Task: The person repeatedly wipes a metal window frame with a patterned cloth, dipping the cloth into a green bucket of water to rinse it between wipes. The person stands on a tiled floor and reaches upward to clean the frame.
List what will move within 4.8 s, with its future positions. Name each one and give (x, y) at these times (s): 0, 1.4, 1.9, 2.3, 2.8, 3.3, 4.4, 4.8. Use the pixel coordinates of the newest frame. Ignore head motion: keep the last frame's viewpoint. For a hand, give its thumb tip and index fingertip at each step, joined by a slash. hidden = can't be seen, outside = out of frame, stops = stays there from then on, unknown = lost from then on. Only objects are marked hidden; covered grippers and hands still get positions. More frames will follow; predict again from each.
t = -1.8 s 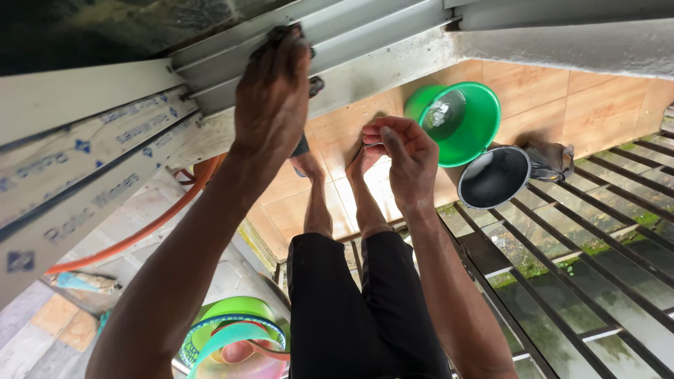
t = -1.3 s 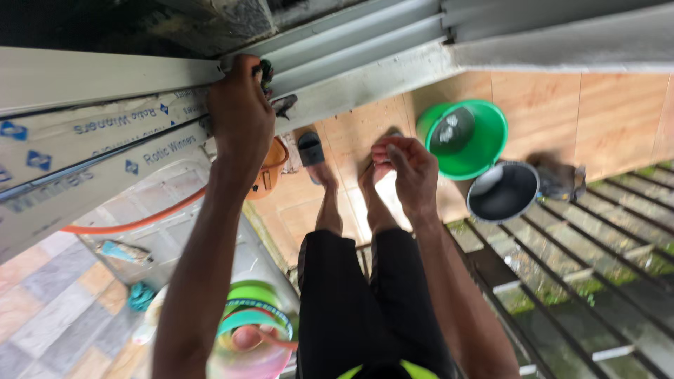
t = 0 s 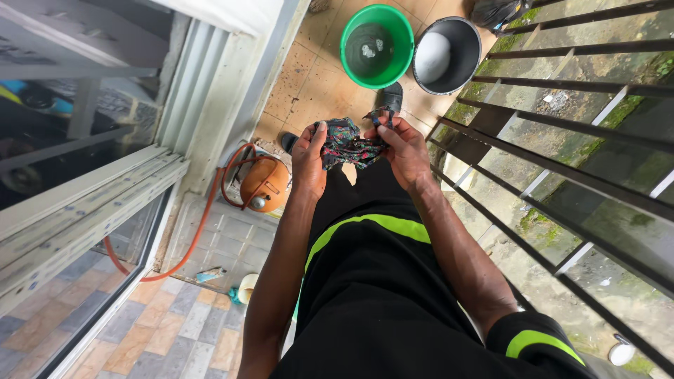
dark patterned cloth: (348, 145) hidden (421, 41) (406, 34) (406, 56) (422, 35) (418, 42) (421, 44)
left hand: (320, 125)/(328, 124) (400, 49)/(404, 53) (405, 42)/(403, 42) (403, 46)/(395, 41) (404, 44)/(401, 44) (434, 43)/(432, 37) (417, 42)/(419, 40) (419, 42)/(421, 40)

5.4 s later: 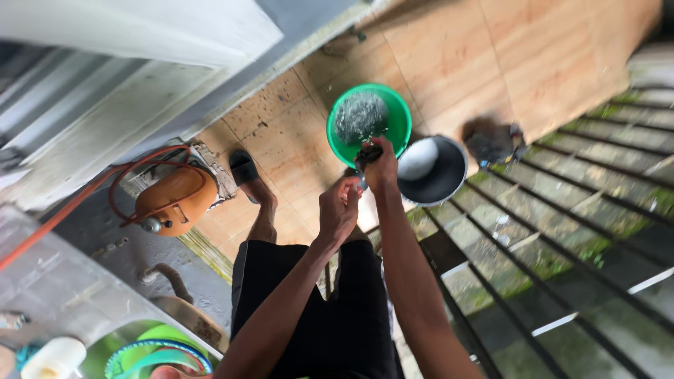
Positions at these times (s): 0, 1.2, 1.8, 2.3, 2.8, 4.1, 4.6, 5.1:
dark patterned cloth: (368, 156) (143, 331) (35, 324) (51, 238) outside (25, 53) outside outside
left hand: (354, 187)/(357, 181) (128, 355)/(114, 315) (18, 302)/(27, 291) (31, 246)/(27, 231) (14, 116)/outside outside outside outside
right hand: (383, 142)/(375, 143) (153, 344)/(132, 302) (34, 360)/(32, 349) (65, 246)/(57, 225) outside (2, 29)/outside outside outside

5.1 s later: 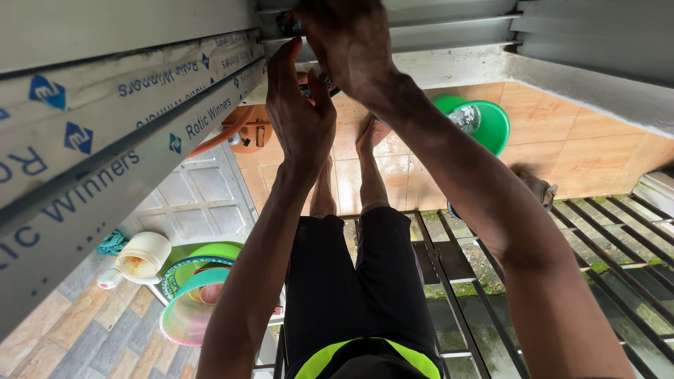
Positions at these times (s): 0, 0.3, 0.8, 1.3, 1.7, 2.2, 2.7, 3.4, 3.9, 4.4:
dark patterned cloth: (297, 28) (290, 22) (342, 47) (407, 55) (383, 74) (345, 16) (422, 53) (437, 42) (369, 59) (394, 57)
left hand: (312, 70)/(297, 40) (308, 68)/(295, 33) (307, 68)/(306, 39) (311, 89)/(312, 64) (314, 76)/(315, 55) (327, 56)/(325, 20) (317, 54)/(317, 14) (335, 57)/(328, 18) (328, 65)/(326, 56) (320, 79)/(295, 55)
right hand: (309, 19)/(299, 8) (299, 33)/(293, 13) (340, 24)/(331, 10) outside/(427, 3) (384, 24)/(373, 14) (366, 17)/(360, 7) (356, 11)/outside (479, 31)/(481, 24) (383, 56)/(386, 50) (298, 20)/(296, 18)

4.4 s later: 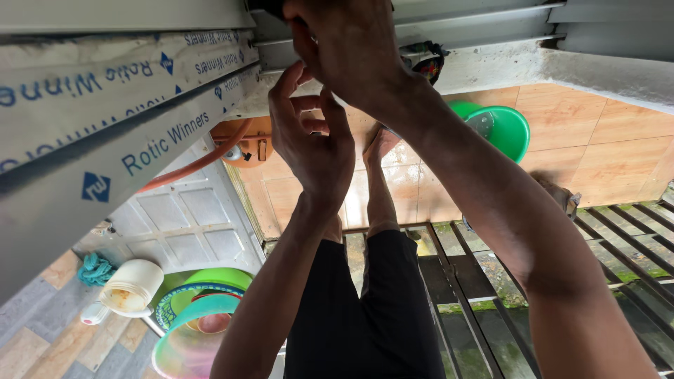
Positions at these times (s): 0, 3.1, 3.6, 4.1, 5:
dark patterned cloth: (419, 59) (476, 42) (478, 40) (480, 37) outside
left hand: (329, 87)/(299, 60) (392, 21)/outside (422, 31)/outside outside outside
right hand: (302, 18)/(299, 16) (571, 6)/outside unknown

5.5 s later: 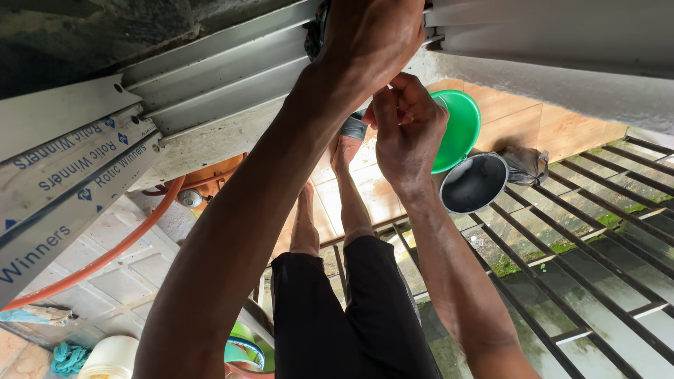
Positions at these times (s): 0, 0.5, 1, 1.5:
right hand: (382, 86)/(374, 80) (378, 78)/(373, 82) (381, 69)/(378, 77) (366, 72)/(367, 79)

